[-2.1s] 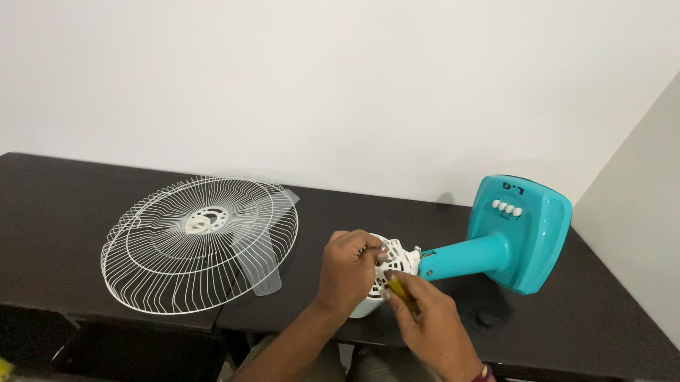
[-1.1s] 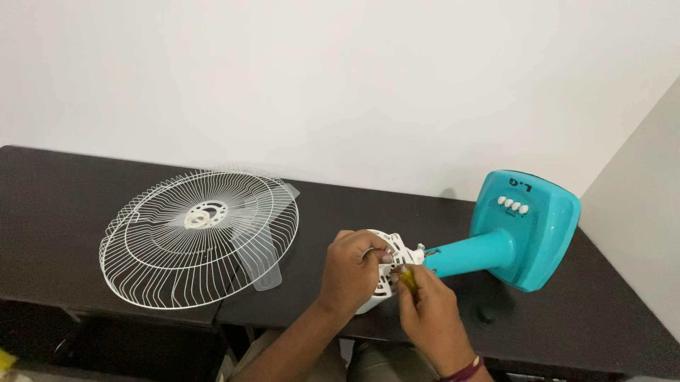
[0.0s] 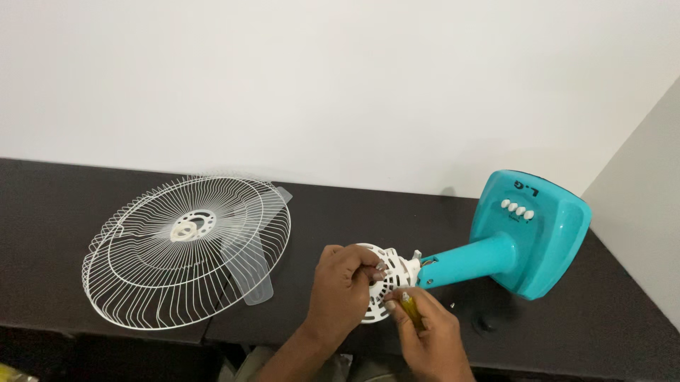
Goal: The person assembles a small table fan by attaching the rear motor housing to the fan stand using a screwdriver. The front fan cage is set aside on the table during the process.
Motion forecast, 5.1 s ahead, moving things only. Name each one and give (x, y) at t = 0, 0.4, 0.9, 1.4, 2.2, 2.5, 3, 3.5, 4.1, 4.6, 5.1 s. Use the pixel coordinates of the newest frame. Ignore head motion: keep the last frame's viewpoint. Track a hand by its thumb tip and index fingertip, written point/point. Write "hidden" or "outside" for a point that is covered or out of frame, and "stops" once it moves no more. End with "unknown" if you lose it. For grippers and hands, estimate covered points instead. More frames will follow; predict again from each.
left hand: (364, 268)/(378, 267) (370, 274)/(385, 275) (379, 272)/(388, 275) (377, 265)/(386, 267) (372, 269)/(388, 271) (378, 271)/(389, 276) (374, 271)/(388, 275) stops
right hand: (393, 308)/(388, 301) (390, 315)/(392, 300) (393, 305)/(391, 293) (388, 294)/(392, 291) (391, 301)/(390, 297) (397, 303)/(394, 297) (392, 303)/(390, 295) (396, 310)/(391, 285) (390, 306)/(390, 301) stops

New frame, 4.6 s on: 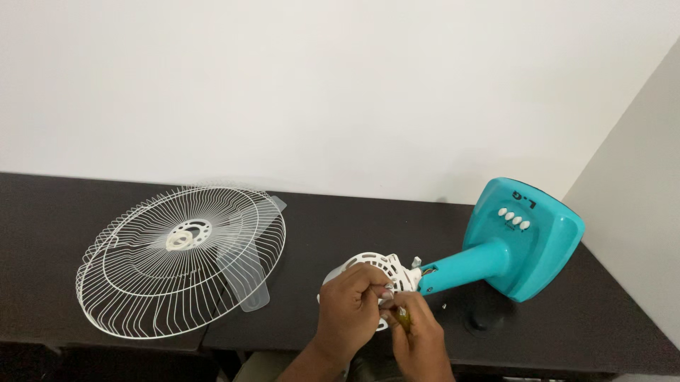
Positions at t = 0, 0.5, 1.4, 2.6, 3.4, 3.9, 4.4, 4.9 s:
yellow-handled screwdriver: (403, 316) (405, 313) (394, 317) (407, 317) (419, 284) (404, 283) (399, 280) (398, 283)
left hand: (373, 282)/(385, 286) (371, 280)/(384, 282) (375, 280)/(385, 284) (370, 284)/(384, 284) (369, 284)/(384, 286) (364, 279)/(373, 281) (353, 283)/(367, 281) (354, 278)/(365, 280)
right hand: (388, 312)/(389, 301) (386, 310)/(385, 305) (393, 315)/(392, 296) (386, 319)/(391, 306) (382, 307)/(401, 268) (375, 309)/(388, 277) (371, 309)/(386, 277) (367, 310)/(387, 276)

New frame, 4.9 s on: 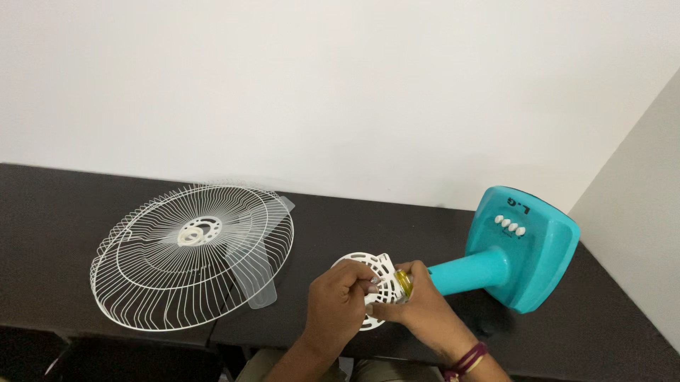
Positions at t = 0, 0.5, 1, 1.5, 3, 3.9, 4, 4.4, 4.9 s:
yellow-handled screwdriver: (404, 283) (407, 286) (401, 283) (405, 292) (400, 297) (396, 293) (396, 292) (400, 285) (405, 283)
left hand: (361, 277)/(372, 279) (361, 282)/(372, 280) (364, 272)/(375, 275) (359, 269)/(371, 271) (358, 276)/(368, 279) (362, 276)/(368, 281) (365, 275)/(369, 279) (371, 278)/(366, 278) (363, 279)/(361, 264)
right hand: (372, 309)/(393, 276) (371, 311)/(391, 267) (371, 303)/(384, 282) (369, 301)/(381, 305) (371, 312)/(385, 318) (372, 310)/(381, 313) (371, 307)/(380, 314) (379, 295)/(389, 300) (383, 290)/(401, 297)

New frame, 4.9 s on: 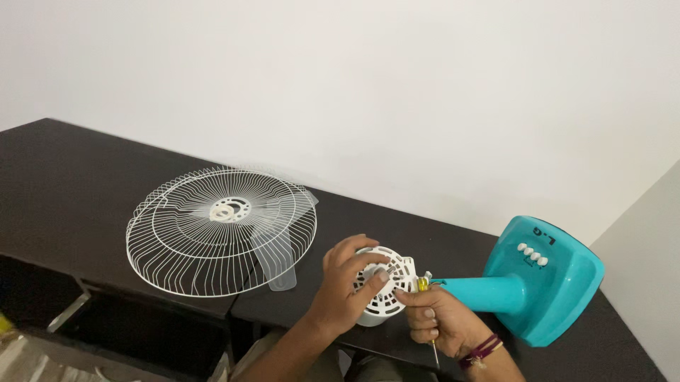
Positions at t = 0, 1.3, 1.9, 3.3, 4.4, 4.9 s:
yellow-handled screwdriver: (424, 288) (429, 277) (398, 273) (400, 261) stops
left hand: (388, 275)/(386, 261) (388, 320)/(369, 255) (393, 318)/(368, 249) (381, 304)/(378, 265) (381, 304)/(380, 267) (379, 302)/(381, 271)
right hand: (401, 291)/(418, 300) (396, 270)/(411, 255) (388, 271)/(389, 262) (394, 260)/(386, 256) stops

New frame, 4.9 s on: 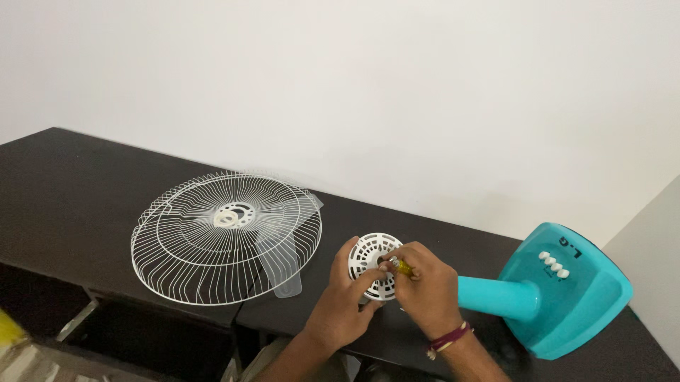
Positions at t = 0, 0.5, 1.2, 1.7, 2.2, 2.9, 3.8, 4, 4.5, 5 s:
yellow-handled screwdriver: (404, 267) (400, 270) (399, 273) (388, 271) (384, 275) (383, 283) (388, 278) (388, 281) stops
left hand: (384, 306)/(385, 275) (385, 309)/(381, 275) (381, 288)/(378, 283) (372, 279)/(372, 266) (370, 287)/(374, 282) (371, 297)/(370, 288) (374, 300)/(366, 287) (371, 296)/(364, 285) (371, 298)/(369, 294) (370, 290)/(364, 291)
right hand: (396, 263)/(387, 259) (397, 265)/(387, 259) (394, 267)/(386, 260) (384, 267)/(382, 261) (376, 269)/(376, 265) (383, 279)/(377, 270) (386, 274)/(376, 266) (382, 274)/(376, 267) (383, 276)/(375, 269) (384, 282)/(375, 273)

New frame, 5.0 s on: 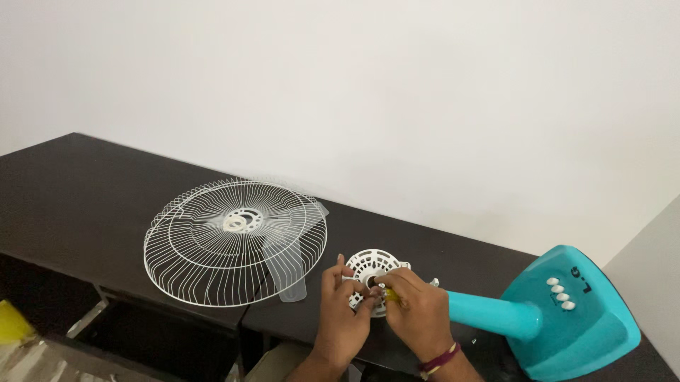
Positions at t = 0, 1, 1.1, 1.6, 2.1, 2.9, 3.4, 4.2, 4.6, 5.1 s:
yellow-handled screwdriver: (391, 294) (398, 289) (398, 288) (396, 292) (395, 293) (396, 290) (396, 290) (434, 286) (440, 326) (389, 313)
left hand: (376, 298)/(369, 298) (379, 295)/(372, 267) (376, 301)/(372, 270) (375, 306)/(372, 275) (383, 295)/(376, 277) (381, 293)/(383, 277) (386, 288)/(385, 280) (388, 293)/(385, 290) stops
right hand: (390, 289)/(381, 281) (390, 282)/(385, 276) (392, 280)/(385, 273) (391, 285)/(384, 278) (391, 288)/(384, 279) (389, 284)/(385, 274) (390, 283)/(385, 274) (423, 282)/(418, 273) (421, 321)/(422, 315) (385, 319)/(383, 301)

